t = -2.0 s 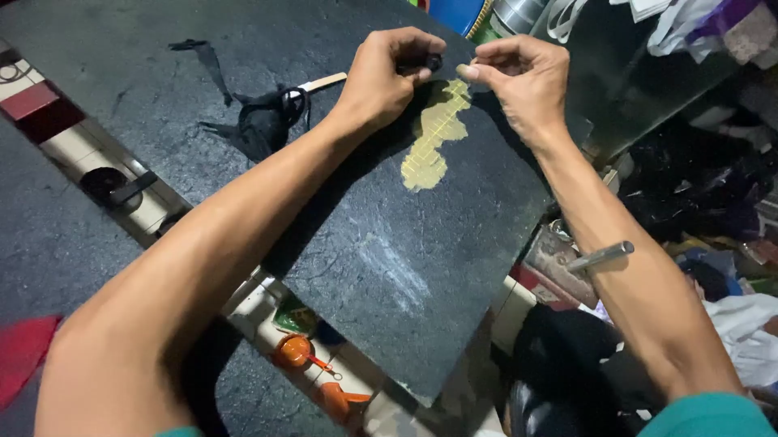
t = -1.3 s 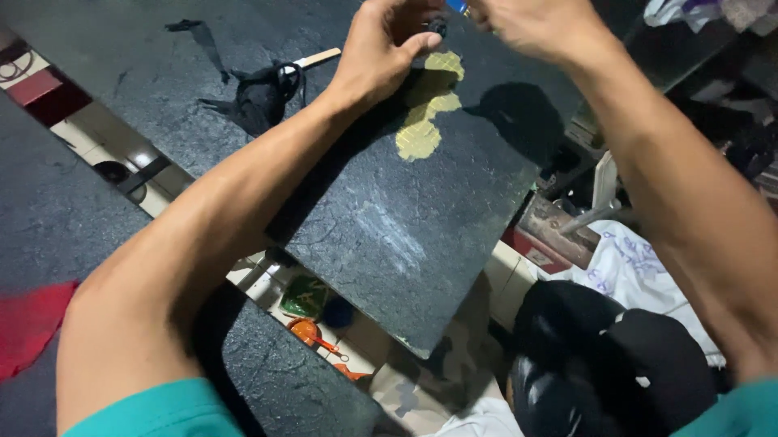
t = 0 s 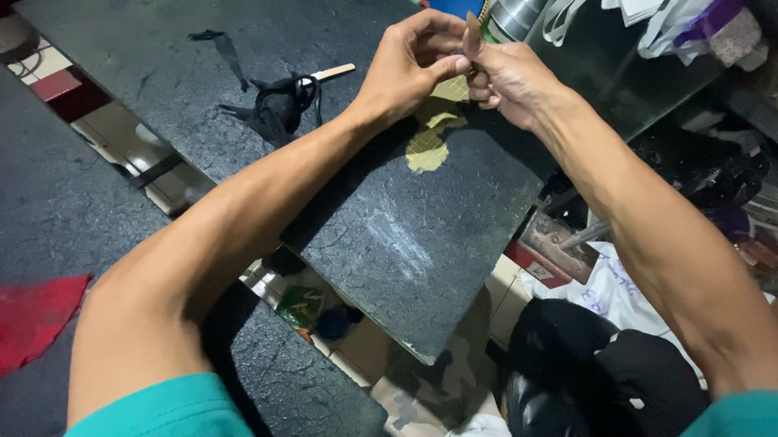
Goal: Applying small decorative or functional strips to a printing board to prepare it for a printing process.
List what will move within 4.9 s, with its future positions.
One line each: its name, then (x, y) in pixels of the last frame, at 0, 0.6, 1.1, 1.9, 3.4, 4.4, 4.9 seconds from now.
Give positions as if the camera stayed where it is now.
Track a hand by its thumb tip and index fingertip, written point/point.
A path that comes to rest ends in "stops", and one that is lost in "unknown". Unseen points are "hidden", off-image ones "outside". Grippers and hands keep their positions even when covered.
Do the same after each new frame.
left hand: (471, 63)/(470, 32) (425, 16)/(429, 40) (432, 18)/(424, 53) (424, 35)/(435, 23) (424, 34)/(435, 26) (424, 37)/(434, 31) (424, 36)/(430, 40)
right hand: (466, 30)/(467, 69) (465, 116)/(446, 108) (473, 136)/(448, 126) (475, 129)/(459, 124) (470, 120)/(461, 120) (463, 117)/(471, 124) (475, 105)/(468, 117)

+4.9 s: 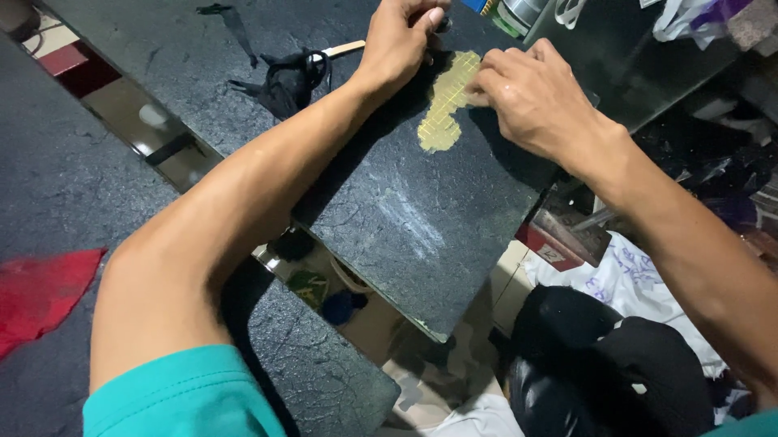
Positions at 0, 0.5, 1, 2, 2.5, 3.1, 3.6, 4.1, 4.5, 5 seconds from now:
left hand: (439, 11)/(445, 15) (438, 10)/(447, 11) (438, 12)/(451, 3) stops
right hand: (490, 83)/(483, 97) (478, 95)/(484, 99) (477, 92)/(482, 99) (463, 100)/(476, 110) (479, 99)/(478, 110) (459, 105)/(466, 107) (469, 94)/(469, 100) (465, 100)/(472, 107) (469, 95)/(475, 111) (467, 94)/(471, 89)

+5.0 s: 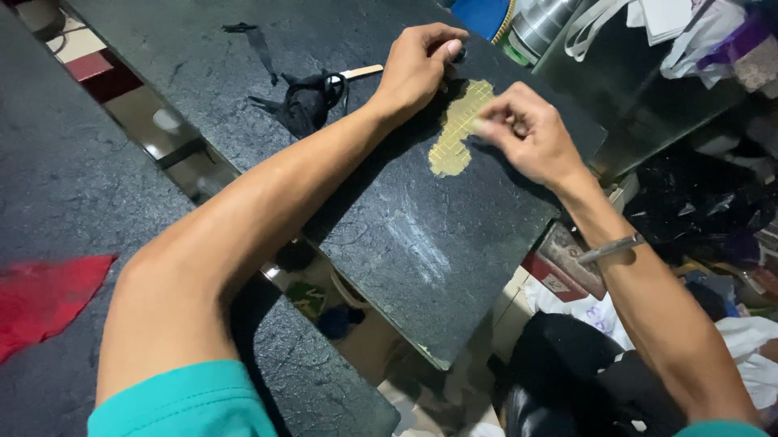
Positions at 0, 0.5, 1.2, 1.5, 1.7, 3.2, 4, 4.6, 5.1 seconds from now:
right hand: (478, 123)/(481, 118) (476, 129)/(482, 138) (476, 127)/(478, 135) (469, 136)/(469, 131) (472, 134)/(476, 140) (469, 138)/(474, 142) (477, 127)/(476, 112) (470, 136)/(475, 141) (478, 130)/(471, 126)

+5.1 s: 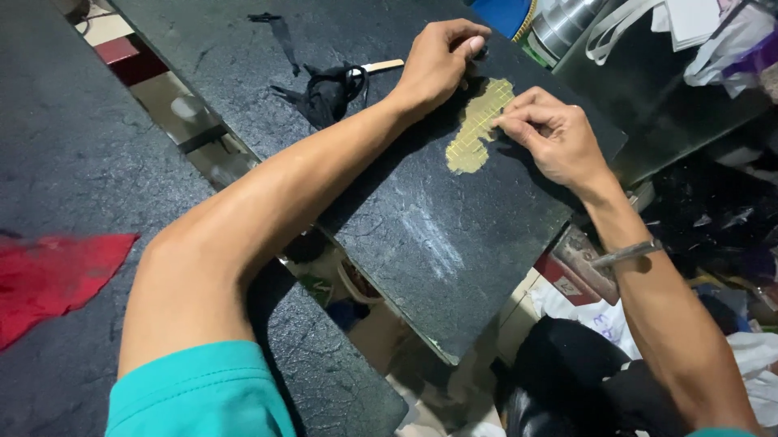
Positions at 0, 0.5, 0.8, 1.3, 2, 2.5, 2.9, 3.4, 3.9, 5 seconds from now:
small black wad of peeled coating: (481, 51) (481, 50) (479, 51) (480, 51) (481, 52) (480, 51) (480, 52) (507, 62) (517, 78) (516, 91)
tiny black coating scrap: hidden hidden hidden hidden hidden hidden (554, 91) (530, 90) (518, 98) hidden
left hand: (479, 38)/(489, 30) (479, 37)/(489, 30) (479, 38)/(489, 31) (478, 37)/(489, 32) (479, 38)/(490, 31) (478, 37)/(489, 32) (482, 39)/(494, 31) (503, 59)/(517, 52) (510, 100)/(536, 73) (501, 91)/(522, 91)
right hand: (497, 128)/(491, 123) (492, 137)/(490, 128) (494, 133)/(498, 135) (502, 127)/(502, 138) (500, 136)/(496, 133) (500, 129)/(502, 140) (542, 91)/(531, 107) (522, 99)/(519, 83) (513, 111)/(509, 107) (504, 112)/(506, 107)

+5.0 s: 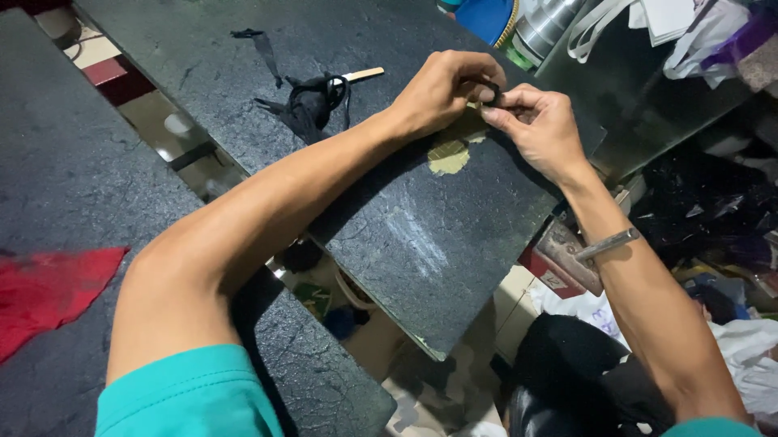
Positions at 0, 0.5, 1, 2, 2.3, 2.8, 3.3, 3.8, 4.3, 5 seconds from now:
small black wad of peeled coating: (492, 93) (492, 95) (493, 98) (504, 98) (457, 51) (452, 47) (460, 56) (454, 44) hidden hidden
left hand: (478, 95)/(498, 93) (491, 95)/(499, 91) (495, 95)/(500, 96) (506, 98)/(518, 102) (453, 34)/(471, 29) (455, 15)/(452, 61) (457, 56)/(469, 34) (455, 19)/(443, 60) (466, 33)/(463, 53) (468, 36)/(465, 53)
right hand: (483, 114)/(485, 110) (487, 107)/(493, 114) (490, 108)/(494, 115) (501, 96)/(516, 89) (517, 82)/(517, 94) (517, 92)/(509, 89) (509, 100)/(502, 100) (494, 118)/(484, 118) (480, 145)/(472, 134) (470, 145)/(474, 139)

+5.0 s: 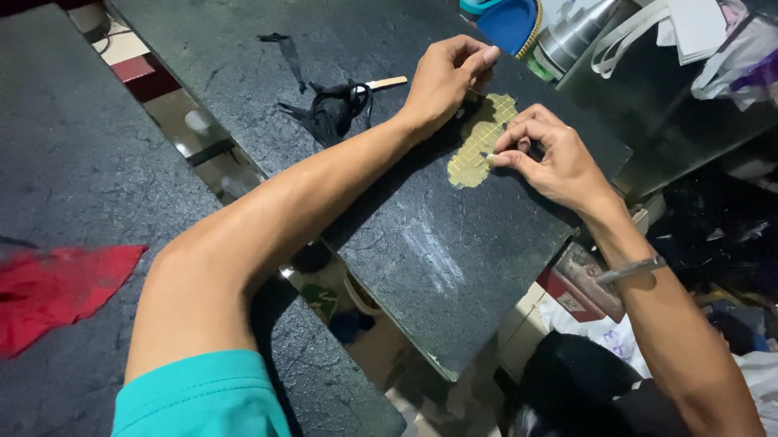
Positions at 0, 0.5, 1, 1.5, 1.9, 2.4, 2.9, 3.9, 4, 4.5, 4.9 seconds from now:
left hand: (496, 49)/(492, 66) (497, 47)/(494, 65) (497, 49)/(493, 68) (498, 50)/(495, 67) (497, 50)/(495, 66) (497, 51)/(494, 66) (499, 50)/(494, 69) (499, 51)/(493, 69) (498, 52)/(493, 69) (499, 52)/(491, 73) (516, 90)/(528, 70)
right hand: (491, 159)/(496, 153) (500, 147)/(504, 154) (503, 146)/(507, 159) (492, 154)/(498, 157) (503, 147)/(506, 158) (511, 133)/(511, 138) (496, 151)/(504, 161) (494, 156)/(502, 158) (499, 151)/(506, 160) (520, 129)/(515, 147) (546, 111)/(521, 116)

